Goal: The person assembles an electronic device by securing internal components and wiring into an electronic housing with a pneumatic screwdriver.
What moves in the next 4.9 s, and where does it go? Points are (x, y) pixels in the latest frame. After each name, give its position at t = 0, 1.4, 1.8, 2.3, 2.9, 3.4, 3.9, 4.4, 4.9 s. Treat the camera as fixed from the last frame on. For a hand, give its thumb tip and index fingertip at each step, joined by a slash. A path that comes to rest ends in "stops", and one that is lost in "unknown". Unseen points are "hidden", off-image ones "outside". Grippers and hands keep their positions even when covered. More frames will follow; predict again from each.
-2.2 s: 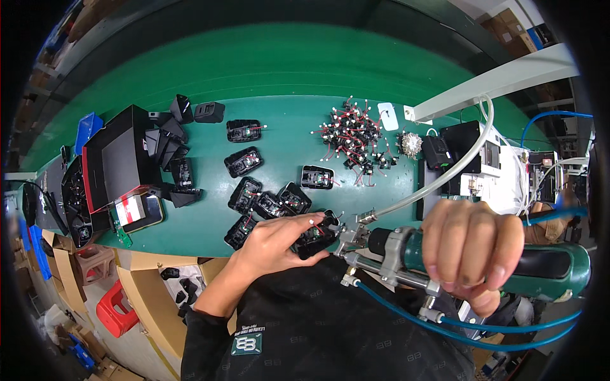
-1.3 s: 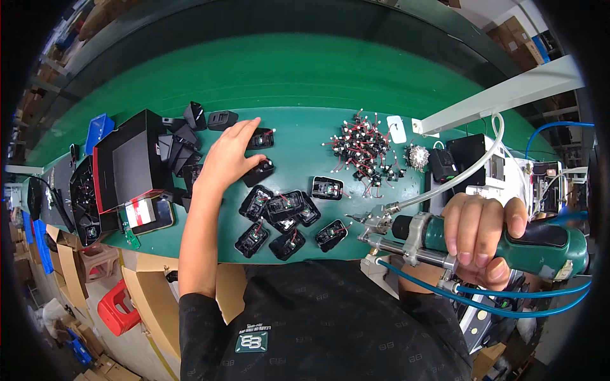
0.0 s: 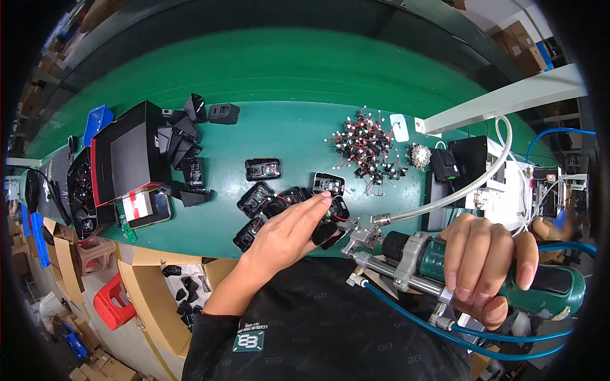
green pneumatic screwdriver: (472, 267) (479, 256) (485, 247) (526, 205) (503, 251) (486, 262) (485, 267) (526, 257) (516, 204)
black plastic housing: (324, 231) (325, 228) (325, 227) (328, 231) (337, 232) (335, 237) (335, 245) (276, 240) (232, 251)
left hand: (315, 231)/(326, 198) (329, 238)/(324, 206) (329, 240)/(326, 207) (331, 244)/(328, 210) (338, 247)/(339, 212) (340, 251)/(340, 214) (340, 258)/(342, 223) (290, 253)/(268, 216) (238, 270)/(227, 236)
right hand: (483, 319)/(524, 282) (494, 301)/(530, 256) (512, 283)/(532, 237) (542, 204)/(546, 161) (533, 285)/(563, 224) (509, 310)/(543, 263) (494, 318)/(522, 284) unknown

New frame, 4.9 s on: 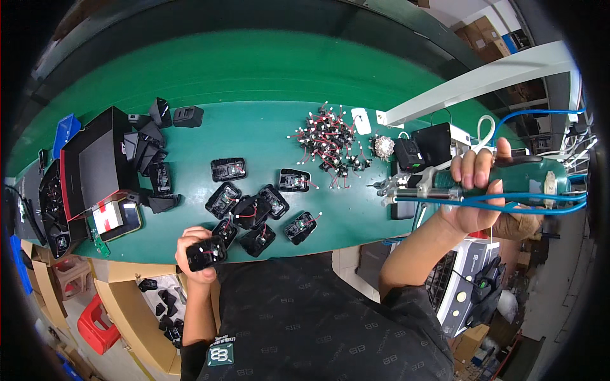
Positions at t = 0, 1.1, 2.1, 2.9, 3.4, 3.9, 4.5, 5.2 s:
green pneumatic screwdriver: (486, 181) (491, 165) stops
black plastic housing: (229, 170) (229, 170) (229, 170) (235, 172) (239, 163) (230, 139) hidden hidden
black plastic housing: (295, 180) (295, 180) (295, 180) (276, 164) (279, 143) hidden hidden hidden
bunch of black housings: (248, 215) (248, 216) (101, 165) stops
black plastic housing: (188, 116) (188, 116) (188, 116) (188, 116) (188, 116) (188, 116) (188, 116) (161, 133)
left hand: (214, 272)/(199, 239) (226, 241)/(244, 213) (63, 173)/(81, 149) (156, 207)/(146, 191) (135, 197)/(119, 197) (142, 237)/(135, 233) (186, 242)/(167, 227) (155, 168)/(138, 145)
right hand: (502, 200)/(506, 131) (255, 233)/(264, 195) (97, 139)/(99, 130) (236, 189)/(234, 156) (239, 175)/(237, 148) (225, 149)/(230, 129) (103, 136)/(107, 112) (158, 149)/(151, 125)

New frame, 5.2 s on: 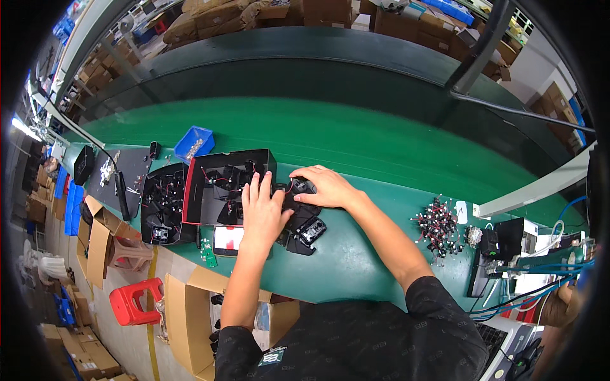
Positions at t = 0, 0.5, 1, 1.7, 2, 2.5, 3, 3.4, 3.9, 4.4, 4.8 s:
black plastic housing: (304, 187) (321, 187) (331, 191) (345, 197) stops
small component with red wire: hidden hidden hidden hidden (440, 219) (445, 220) (439, 226) (415, 237) (371, 267) stops
left hand: (291, 214)/(282, 190) (241, 208)/(230, 198) (293, 255)/(273, 229) (360, 292)/(358, 268) (360, 287)/(355, 264) (357, 287)/(355, 265) (361, 286)/(356, 263) (359, 286)/(356, 263) (363, 286)/(359, 260) (362, 289)/(360, 266) (360, 287)/(358, 265)
right hand: (298, 199)/(294, 176) (320, 195)/(312, 170) (323, 221)/(320, 203) (420, 230)/(428, 212) (437, 220)/(446, 208) (443, 226)/(450, 215) (435, 231)/(439, 223) (413, 245)/(418, 234) (376, 273)/(377, 265) (372, 275)/(374, 269) (371, 273)/(373, 269)

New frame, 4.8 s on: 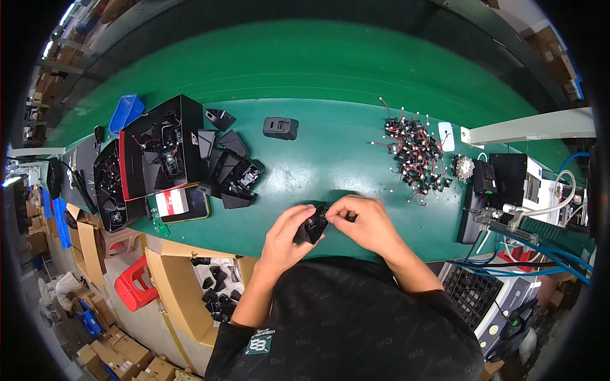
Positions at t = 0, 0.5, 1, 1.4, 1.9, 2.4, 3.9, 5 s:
black plastic housing: (280, 128) (280, 128) (280, 128) (280, 128) (280, 128) (280, 128) (325, 224) (324, 193)
small component with red wire: hidden hidden hidden hidden hidden (411, 184) hidden (337, 192)
left hand: (321, 235)/(312, 211) (315, 233)/(315, 215) (319, 231)/(312, 212) (317, 234)/(308, 213) (313, 239)/(303, 215) (285, 172)/(282, 138) (325, 231)/(323, 204) (323, 211)/(318, 177)
right hand: (331, 218)/(332, 213) (326, 220)/(333, 213) (320, 218)/(322, 204) (321, 231)/(315, 203) (391, 202)/(395, 195) (411, 191)/(417, 176) (336, 217)/(325, 175) (389, 203)/(399, 183)

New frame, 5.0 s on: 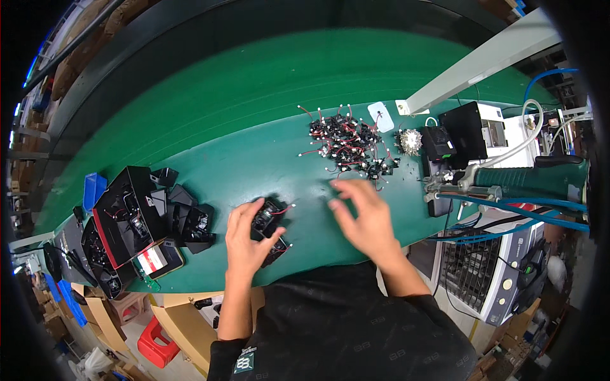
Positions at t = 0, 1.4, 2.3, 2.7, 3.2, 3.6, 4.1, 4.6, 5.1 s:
black plastic housing: (199, 221) (203, 217) (261, 262) (263, 256) (265, 253) (265, 250) (260, 249) (263, 235) (241, 188)
small component with red wire: hidden (377, 187) (257, 256) (261, 251) (265, 248) hidden hidden hidden (248, 190)
left hand: (279, 231)/(261, 202) (213, 229)/(194, 203) (258, 271)/(247, 242) (282, 265)/(244, 231) (279, 261)/(250, 237) (274, 258)/(251, 233) (271, 249)/(247, 229) (271, 235)/(252, 215) (245, 202)/(231, 179)
right hand: (335, 205)/(337, 183) (383, 191)/(387, 187) (270, 255)/(271, 248) (274, 250)/(275, 245) (275, 247)/(281, 243) (273, 244)/(277, 238) (263, 242)/(265, 237) (271, 237)/(271, 226) (400, 178)/(402, 166)

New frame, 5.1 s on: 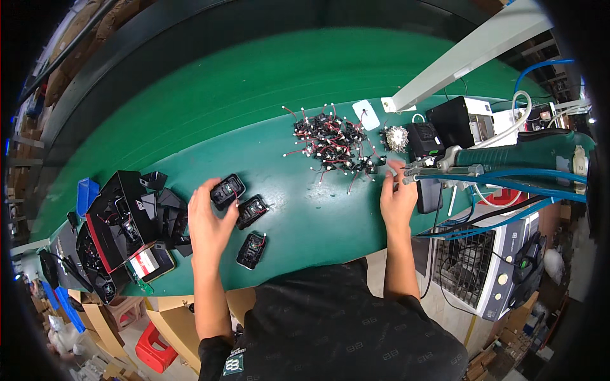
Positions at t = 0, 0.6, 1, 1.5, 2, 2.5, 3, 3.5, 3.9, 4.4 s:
black plastic housing: (191, 244) (191, 244) (191, 244) (191, 244) (201, 248) (231, 263) (236, 262) (236, 260) (231, 265) (219, 252)
small component with red wire: (389, 171) (377, 186) (318, 220) (270, 259) (268, 260) (243, 258) (237, 253) (231, 254) (232, 258) (222, 244)
left hand: (232, 205)/(217, 183) (226, 207)/(206, 174) (258, 248)/(243, 223) (270, 271)/(261, 253) (210, 259)/(199, 254) (243, 263)/(215, 250) (248, 259)/(221, 259) (240, 255)/(219, 247) (242, 258)/(220, 250) (229, 258)/(207, 246)
right hand: (387, 176)/(388, 164) (381, 189)/(380, 177) (335, 220)/(316, 211) (275, 260)/(272, 254) (273, 260)/(272, 255) (250, 258)/(248, 251) (240, 254)/(240, 248) (233, 256)/(235, 249) (238, 266)/(234, 255) (375, 182)/(377, 176)

